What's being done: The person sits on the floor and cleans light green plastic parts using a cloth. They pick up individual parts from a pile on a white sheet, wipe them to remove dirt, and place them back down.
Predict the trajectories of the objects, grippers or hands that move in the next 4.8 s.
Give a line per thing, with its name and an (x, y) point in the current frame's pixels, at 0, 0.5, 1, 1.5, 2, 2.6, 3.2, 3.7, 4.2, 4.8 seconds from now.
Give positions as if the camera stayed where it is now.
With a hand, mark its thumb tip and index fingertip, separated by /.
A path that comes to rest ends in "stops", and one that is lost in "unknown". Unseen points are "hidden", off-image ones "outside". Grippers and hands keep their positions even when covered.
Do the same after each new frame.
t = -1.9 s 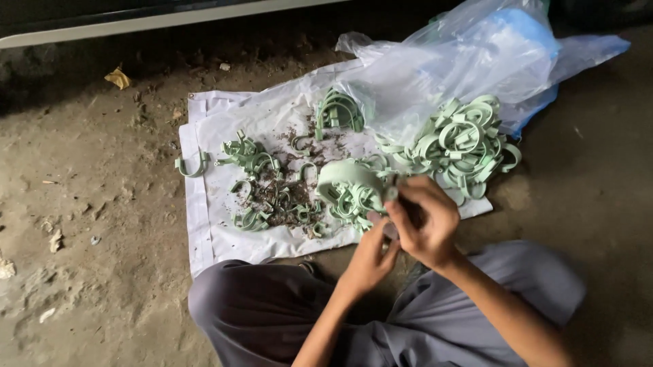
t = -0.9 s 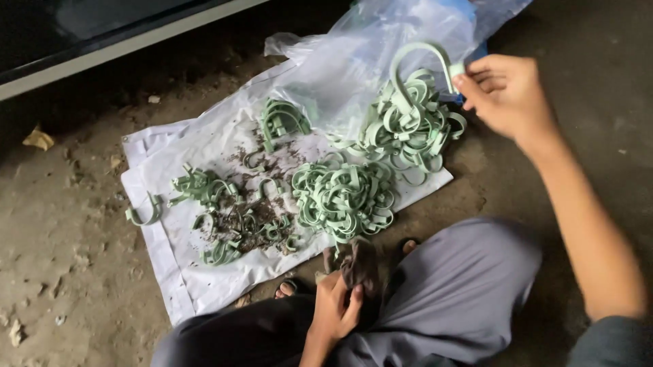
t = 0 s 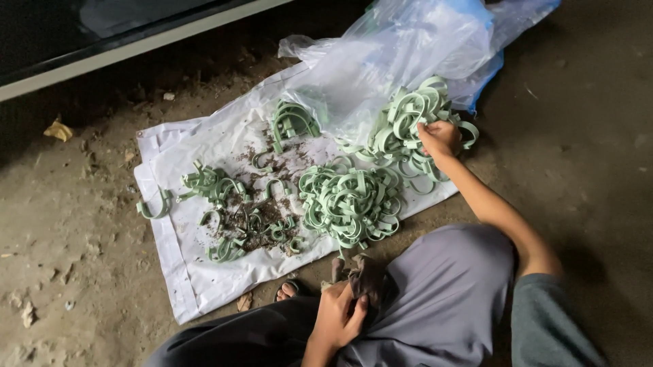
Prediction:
brownish cleaning cloth: (362, 278) (365, 285) (363, 284) (360, 283) (360, 285) (359, 286) (362, 285) (365, 284) (370, 285) (375, 243)
left hand: (364, 295)/(357, 302) (363, 298)/(355, 305) (361, 298)/(353, 306) (361, 298)/(351, 306) (362, 299)/(352, 307) (361, 302)/(353, 308) (364, 300)/(353, 309) (365, 300)/(354, 308) (369, 301)/(360, 308) (380, 278)/(367, 273)
right hand: (419, 123)/(421, 134) (402, 141)/(407, 141) (391, 142)/(391, 142) (398, 131)/(400, 131) (397, 142)/(398, 133) (422, 157)/(418, 162) (438, 114)/(447, 115) (442, 113)/(442, 110) (429, 120)/(458, 121) (386, 207)/(360, 199)

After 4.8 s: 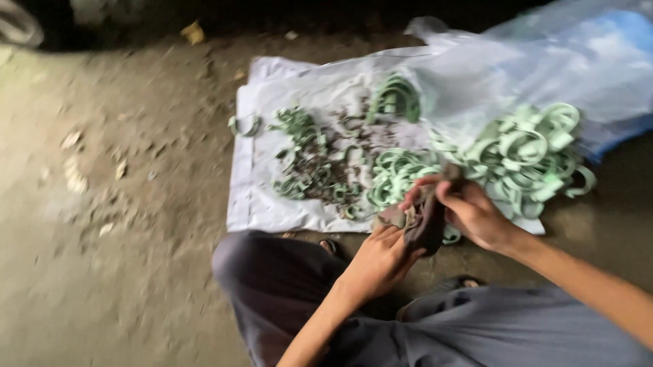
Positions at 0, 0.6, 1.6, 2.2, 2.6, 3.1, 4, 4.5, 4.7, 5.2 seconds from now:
brownish cleaning cloth: (420, 217) (425, 332) (403, 325) (391, 292) (376, 272) (363, 256) (369, 274) (365, 258) (367, 261) (374, 269)
large light green U-shaped clamp: hidden (263, 139) (210, 167) (178, 162) (206, 148) (342, 241) (341, 238) (346, 239) (345, 239) (354, 244)
tangled bunch of small green clamps: (296, 123) (296, 123) (223, 187) (205, 174) (236, 205) stops
left hand: (423, 250)/(409, 247) (256, 174)/(253, 166) (200, 161)/(197, 156) (159, 178)/(165, 177) (191, 159)/(194, 161) (349, 288)/(340, 252) (344, 269)/(351, 253) (358, 270)/(356, 255) (353, 270)/(352, 253) (359, 278)/(356, 261)
right hand: (436, 181)/(409, 179) (530, 310)/(497, 318) (465, 309)/(446, 314) (408, 289)/(408, 274) (393, 262)/(399, 251) (359, 241)/(359, 233) (371, 257)/(369, 248) (355, 250)/(352, 243) (354, 257)/(350, 249) (363, 265)/(357, 258)

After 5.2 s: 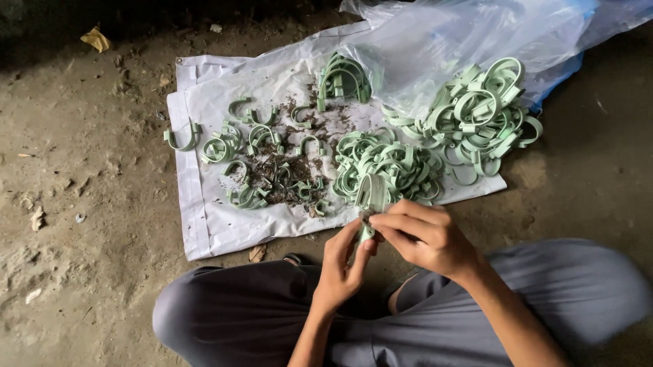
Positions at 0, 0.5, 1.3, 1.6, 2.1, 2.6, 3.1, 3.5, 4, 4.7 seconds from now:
brownish cleaning cloth: (393, 234) (404, 225) (408, 235) (416, 237) (412, 233) (413, 233) (420, 248) (429, 226) (411, 235) (399, 231)
large light green U-shaped clamp: (370, 202) (374, 205) (379, 214) (387, 215) (383, 217) (379, 221) (386, 218) (402, 230) (387, 211) (370, 204)
left hand: (369, 243)/(368, 223) (372, 239)/(382, 225) (366, 235)/(373, 237) (372, 240)/(379, 243) (381, 236)/(386, 246) (371, 243)/(380, 247) (369, 242)/(366, 259) (385, 261)/(385, 259) (385, 241)/(392, 217) (365, 224)/(373, 229)
right hand: (379, 228)/(373, 220) (392, 206)/(387, 195) (394, 210)/(390, 204) (402, 201)/(398, 195) (396, 211)/(389, 201) (388, 224)/(386, 216) (393, 234)/(389, 233) (409, 204)/(408, 204) (395, 208)/(392, 202) (383, 215)/(377, 211)

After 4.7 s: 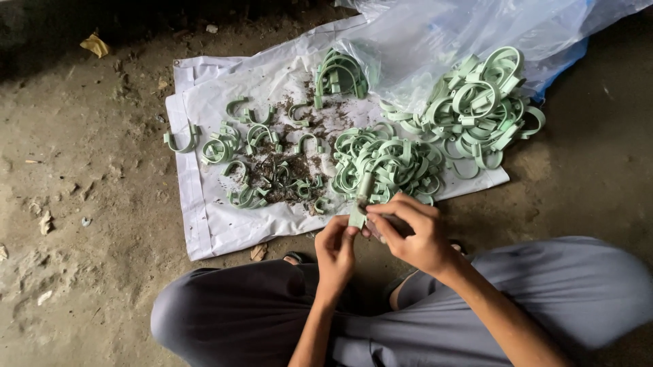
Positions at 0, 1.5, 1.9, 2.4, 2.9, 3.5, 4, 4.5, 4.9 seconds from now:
brownish cleaning cloth: (390, 228) (388, 230) (387, 232) (390, 224) (396, 220) (389, 217) (385, 221) (383, 221) (380, 218)
large light green U-shaped clamp: (360, 202) (343, 189) (349, 201) (371, 196) (377, 197) (362, 191) (361, 182) stops
left hand: (357, 222)/(366, 227) (335, 213)/(346, 215) (332, 215)/(344, 223) (341, 207)/(364, 205) (374, 224)/(380, 222) (362, 203)/(372, 205) stops
right hand: (373, 213)/(367, 209) (373, 165)/(372, 166) (365, 192)/(365, 187) (385, 171)/(379, 173) (397, 173)/(379, 186) (364, 188)/(365, 176) (365, 184)/(361, 187) (365, 190)/(349, 185) (367, 190)/(350, 180)

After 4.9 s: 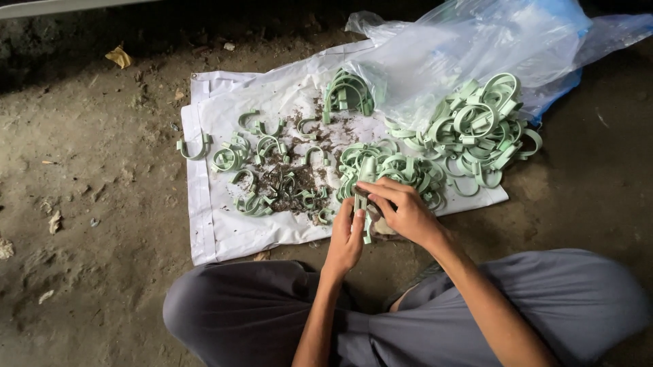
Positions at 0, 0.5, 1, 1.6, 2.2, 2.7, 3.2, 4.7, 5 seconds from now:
brownish cleaning cloth: (383, 222) (380, 226) (391, 235) (385, 228) (386, 229) (385, 228) (381, 228) (383, 227) (381, 232)
large light green U-shaped clamp: (363, 188) (366, 188) (364, 190) (368, 193) (373, 193) (370, 194) (368, 192) (358, 205) (349, 204)
left hand: (362, 208)/(372, 208) (360, 210)/(370, 213) (357, 210)/(369, 215) (365, 214)/(374, 215) (355, 220)/(371, 219) (359, 213)/(373, 218) (354, 214)/(367, 228) (352, 221)/(354, 224) (348, 221)/(350, 224)
right hand: (371, 195)/(356, 186) (378, 207)/(360, 207) (367, 216)/(360, 220) (376, 207)/(363, 206) (377, 211)/(362, 210) (375, 207)/(363, 209) (377, 205)/(360, 203) (373, 225)/(364, 229) (373, 209)/(365, 205)

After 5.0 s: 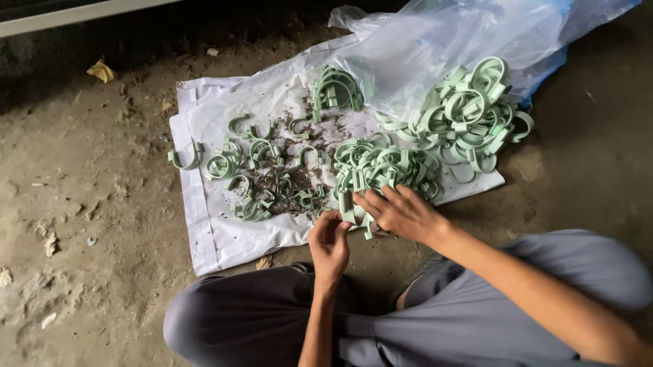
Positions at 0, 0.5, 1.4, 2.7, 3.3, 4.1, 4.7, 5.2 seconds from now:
brownish cleaning cloth: (382, 226) (389, 238) (391, 220) (386, 227) (388, 217) (375, 224) (381, 214) (386, 215)
large light green U-shaped clamp: (347, 201) (352, 206) (362, 207) (336, 209) (339, 208) (338, 204) (354, 204) (360, 204)
left hand: (348, 218)/(350, 221) (357, 219)/(355, 220) (361, 220)/(363, 223) (364, 220)/(365, 214) (356, 220)/(359, 218) stops
right hand: (372, 203)/(363, 200) (380, 208)/(369, 204) (372, 191)/(365, 191) (380, 201)/(365, 201) (393, 188)/(380, 186) (381, 218)/(364, 223) (389, 192)/(376, 192) (395, 192)/(374, 190)

